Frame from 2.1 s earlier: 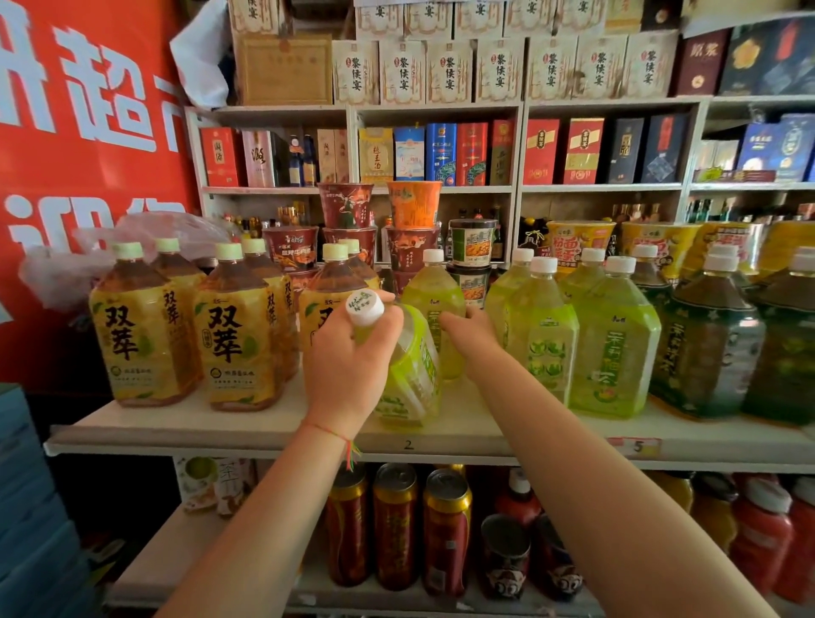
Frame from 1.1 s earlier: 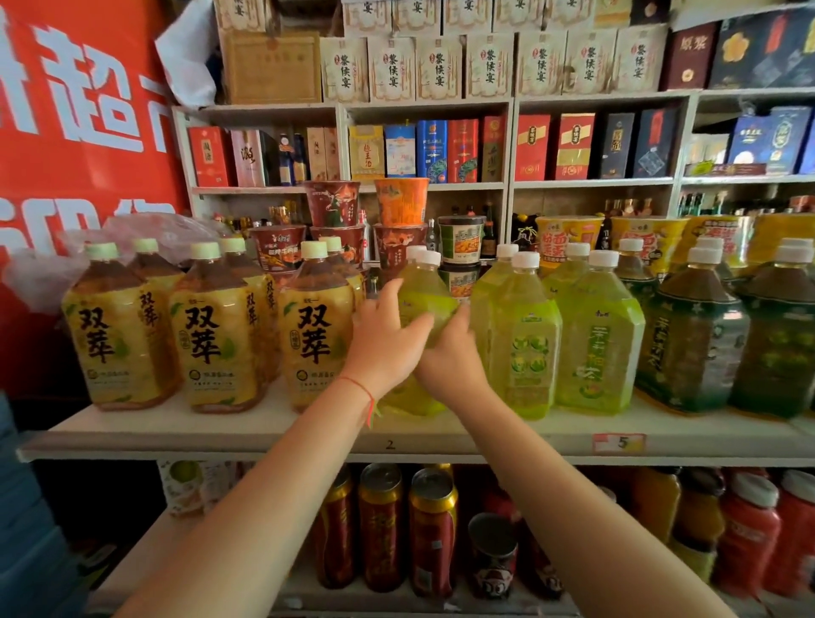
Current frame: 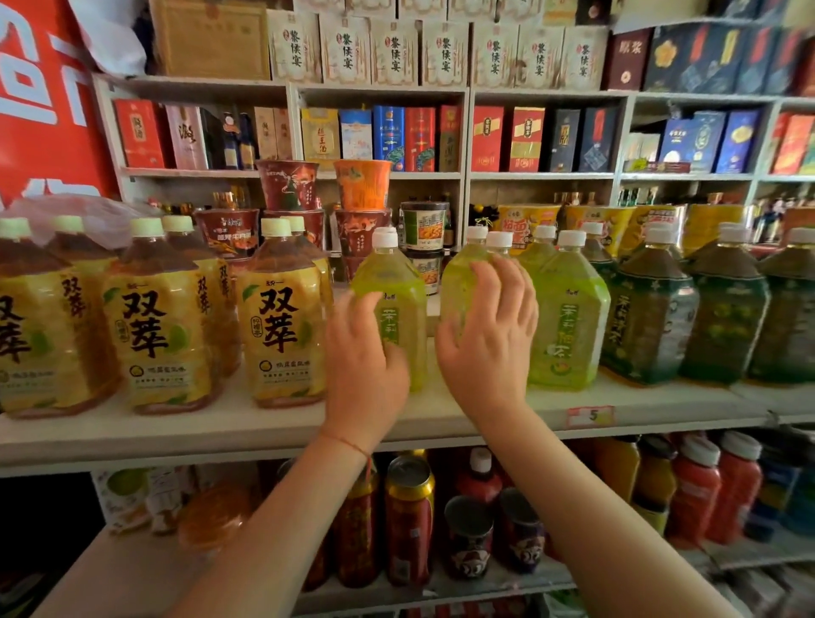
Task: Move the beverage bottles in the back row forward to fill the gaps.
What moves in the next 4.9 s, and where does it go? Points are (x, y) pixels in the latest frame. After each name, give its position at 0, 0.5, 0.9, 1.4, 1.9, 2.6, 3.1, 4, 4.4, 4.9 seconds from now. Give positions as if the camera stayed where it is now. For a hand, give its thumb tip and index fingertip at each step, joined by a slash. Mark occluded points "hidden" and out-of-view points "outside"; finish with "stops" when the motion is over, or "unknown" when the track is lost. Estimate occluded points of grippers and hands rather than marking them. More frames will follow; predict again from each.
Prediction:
light green tea bottle with white cap: (499, 319) (506, 318) (506, 321) (492, 333) (459, 339) (410, 342) (421, 338) (420, 339) (420, 335) (491, 333)
light green tea bottle with white cap: (458, 280) (458, 280) (458, 280) (458, 280) (458, 280) (458, 280) (458, 280) (464, 303) (466, 305) hidden
left hand: (383, 340)/(377, 291) (498, 341)/(465, 279) (523, 319)/(450, 273) (495, 342)/(455, 262) (485, 283)/(427, 268) (362, 293)/(378, 317) (436, 285)/(386, 274) (421, 276)/(377, 267) (431, 287)/(372, 268) (524, 341)/(420, 285)
right hand: (458, 318)/(482, 268) (490, 312)/(525, 273) (534, 344)/(517, 306) (486, 363)/(473, 339) (445, 368)/(447, 347) (393, 399)/(425, 349) (464, 349)/(451, 317) (434, 295)/(446, 249) (432, 290)/(445, 250) (445, 244)/(450, 249)

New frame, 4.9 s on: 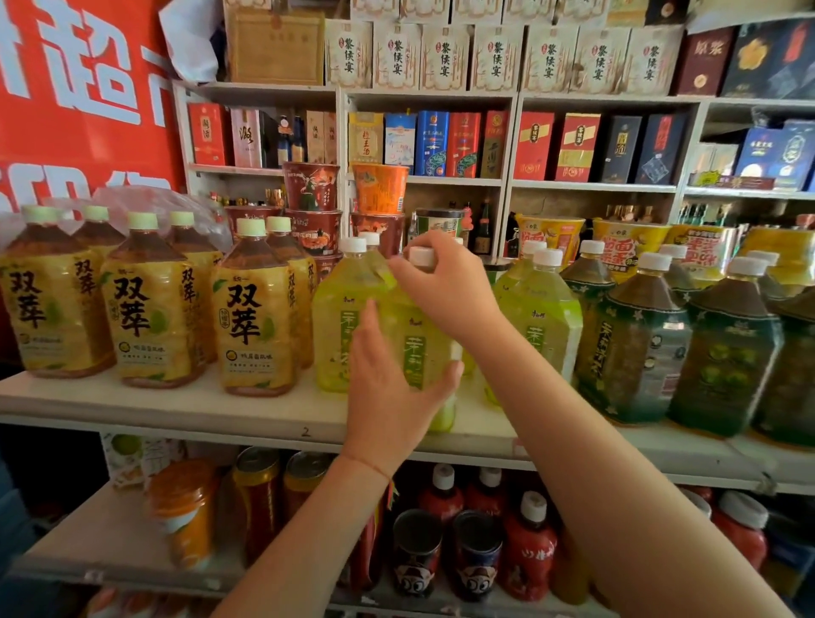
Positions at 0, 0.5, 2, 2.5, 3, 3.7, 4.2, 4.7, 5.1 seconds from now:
light green tea bottle with white cap: (420, 347) (447, 338) (427, 329) stops
light green tea bottle with white cap: (540, 329) (540, 329) (536, 335) (546, 343) (537, 361) (549, 368) (546, 369) (558, 358) (553, 355)
light green tea bottle with white cap: (517, 278) (517, 278) (517, 278) (517, 278) (517, 278) (505, 300) (507, 308) (509, 268) (509, 268)
left hand: (464, 359)/(368, 292) (472, 362)/(405, 288) (527, 368)/(514, 276) (542, 319)/(522, 280) (563, 274)/(528, 291) (539, 279)/(533, 309) (538, 280)/(528, 308) (574, 286)/(539, 271) (535, 300)/(521, 284)
right hand: (395, 252)/(404, 259) (437, 256)/(448, 255) (526, 291)/(547, 275) (521, 359)/(533, 313) (545, 345)/(516, 330) (520, 299)/(552, 272) (541, 300)/(541, 265) (571, 255)/(554, 272) (535, 264)/(540, 280)

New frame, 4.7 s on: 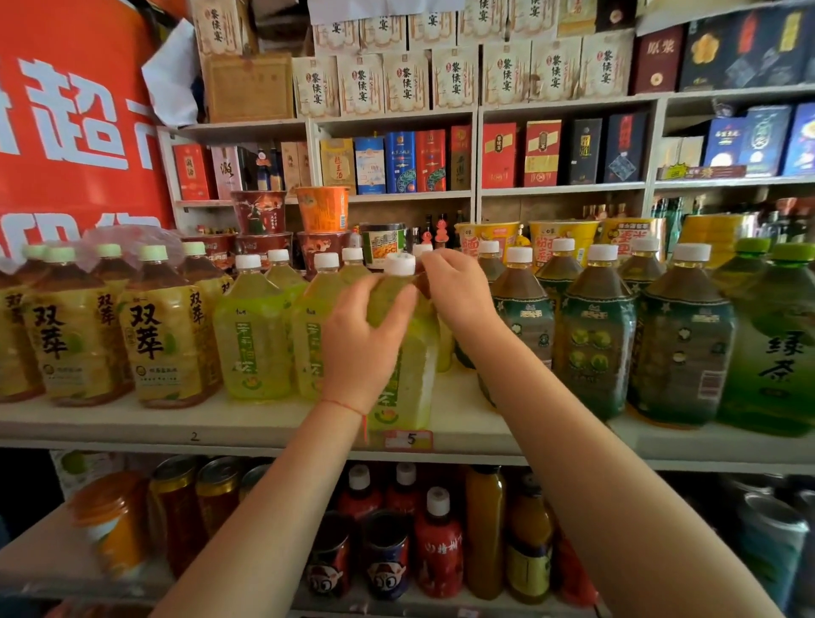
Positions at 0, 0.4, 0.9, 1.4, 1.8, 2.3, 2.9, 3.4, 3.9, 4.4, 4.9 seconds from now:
light green tea bottle with white cap: (401, 350) (418, 349) (409, 330) (449, 311) stops
dark green label jasmine tea bottle: (521, 325) (521, 325) (521, 325) (506, 336) (528, 334) (552, 349) (464, 347) (456, 345) (454, 342) (451, 343) (502, 339)
dark green label jasmine tea bottle: (490, 268) (490, 268) (490, 268) (490, 268) (490, 268) (490, 268) (490, 268) (488, 315) (491, 316) (497, 317) hidden
left hand: (411, 283)/(395, 272) (391, 299)/(398, 286) (399, 363)/(391, 331) (439, 344)/(432, 314) (523, 336)/(479, 288) (574, 339)/(509, 271) (476, 296)/(434, 257) (475, 292)/(443, 292) (471, 294)/(441, 291) (472, 293)/(440, 286) (513, 334)/(454, 304)
right hand: (428, 255)/(414, 272) (400, 266)/(415, 281) (410, 265)/(418, 271) (500, 251)/(515, 236) (503, 257)/(516, 261) (498, 271)/(494, 245) (436, 264)/(436, 246) (473, 266)/(492, 259) (476, 256)/(496, 255) (476, 257)/(502, 253) (480, 261)/(490, 264)

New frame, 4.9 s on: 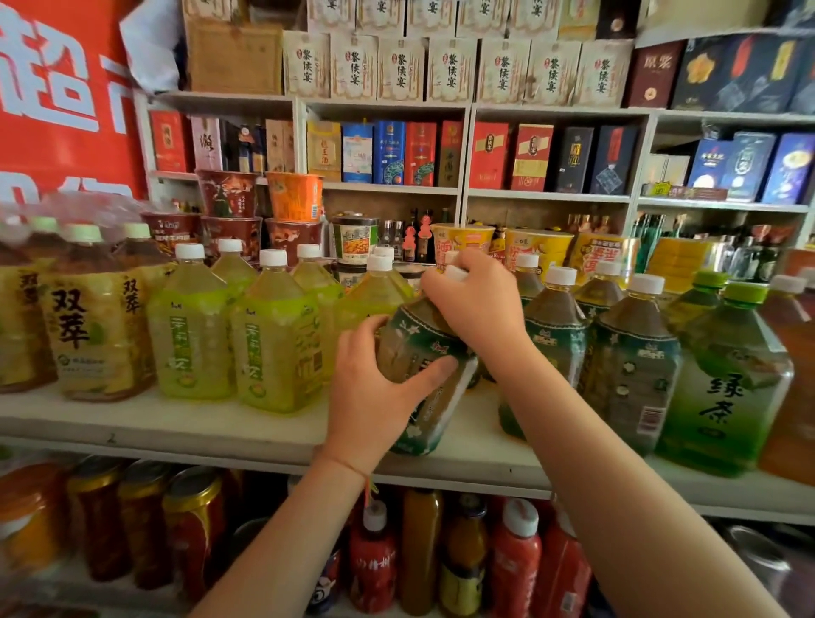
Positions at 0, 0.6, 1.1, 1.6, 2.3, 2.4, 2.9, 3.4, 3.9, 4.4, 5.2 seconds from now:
dark green label jasmine tea bottle: (427, 367) (452, 343) (496, 334) stops
dark green label jasmine tea bottle: (553, 344) (553, 344) (540, 361) (534, 370) (442, 382) (444, 384) (453, 376) (454, 375) (456, 373) (459, 374) (542, 388)
dark green label jasmine tea bottle: (526, 280) (526, 280) (526, 280) (526, 280) (526, 280) (526, 280) (532, 329) (532, 328) (525, 329) (529, 329) hidden
left hand: (451, 356)/(399, 316) (402, 328)/(396, 282) (435, 331)/(416, 300) (559, 377)/(505, 314) (461, 361)/(421, 299) (462, 358)/(423, 299) (476, 326)/(449, 302) (475, 326)/(450, 303) (473, 326)/(450, 303) (474, 325)/(451, 302) (505, 358)/(465, 337)
right hand: (429, 273)/(440, 277) (441, 260)/(447, 269) (520, 209)/(531, 216) (509, 277)/(525, 284) (425, 250)/(443, 285) (427, 241)/(441, 286) (503, 314)/(538, 287) (522, 300)/(535, 261) (515, 315)/(503, 272) (526, 327)/(498, 279) (480, 283)/(502, 291)

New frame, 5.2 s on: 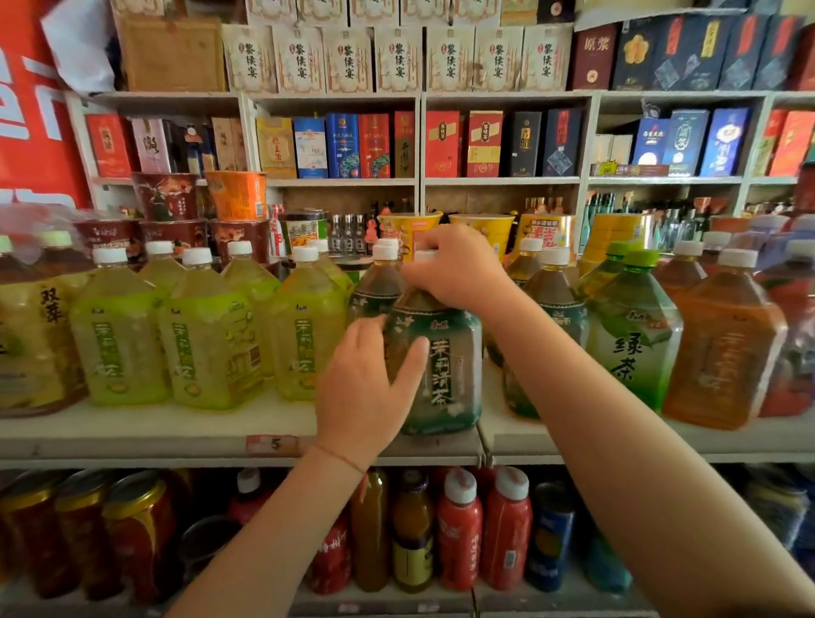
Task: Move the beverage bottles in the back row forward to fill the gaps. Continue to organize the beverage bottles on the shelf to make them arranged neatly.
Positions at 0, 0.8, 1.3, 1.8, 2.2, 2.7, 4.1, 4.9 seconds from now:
dark green label jasmine tea bottle: (434, 357) (464, 326) (469, 316) stops
dark green label jasmine tea bottle: (550, 321) (550, 321) (569, 348) (558, 357) (457, 357) (465, 353) (474, 350) (564, 349)
dark green label jasmine tea bottle: (525, 268) (525, 268) (525, 268) (525, 268) (525, 268) (534, 318) (536, 317) hidden
left hand: (422, 335)/(392, 320) (410, 328)/(401, 283) (446, 339)/(433, 296) (547, 357)/(482, 287) (477, 347)/(411, 284) (486, 309)/(459, 286) (473, 298)/(457, 283) (500, 315)/(491, 287)
right hand: (401, 266)/(421, 272) (441, 247)/(459, 258) (524, 250)/(538, 246) (481, 263)/(509, 270) (424, 256)/(445, 259) (519, 289)/(519, 263) (510, 242)/(495, 223) (516, 262)/(529, 269)

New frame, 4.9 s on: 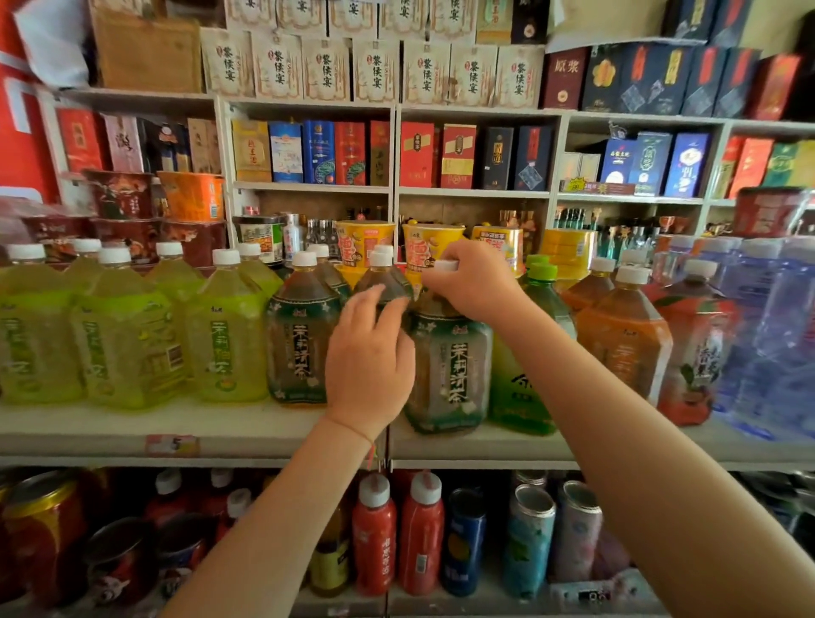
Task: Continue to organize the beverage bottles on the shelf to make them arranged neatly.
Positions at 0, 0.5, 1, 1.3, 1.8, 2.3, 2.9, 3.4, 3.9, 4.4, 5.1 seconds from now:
dark green label jasmine tea bottle: (448, 357) (454, 350) (460, 337) (458, 336) (462, 325) stops
green tea bottle with green cap: (530, 357) (530, 357) (530, 357) (530, 357) (539, 356) (565, 359) (558, 362) (552, 362) (502, 364) (499, 366) (548, 363)
green tea bottle with green cap: (528, 294) (528, 294) (528, 294) (528, 294) (528, 294) (528, 294) (528, 294) (528, 294) (522, 335) (508, 333) hidden
orange drink bottle with white cap: (624, 347) (624, 347) (624, 347) (624, 347) (624, 347) (624, 347) (612, 367) (618, 362) (619, 355) stops
left hand: (399, 322)/(400, 295) (401, 328)/(404, 294) (412, 324)/(409, 307) (415, 320)/(410, 306) (461, 344)/(447, 303) (606, 343)/(527, 280) (565, 278)/(545, 301) (556, 274)/(535, 309) (513, 277)/(498, 295) (513, 276)/(500, 300) (536, 311)/(522, 309)
right hand: (423, 272)/(437, 279) (437, 270)/(460, 279) (444, 264)/(464, 270) (440, 262)/(458, 265) (521, 254)/(527, 275) (528, 270)/(527, 263) (594, 271)/(601, 265) (603, 273)/(587, 273) (530, 297)/(538, 260) (530, 320)/(500, 268) (503, 267)/(535, 285)

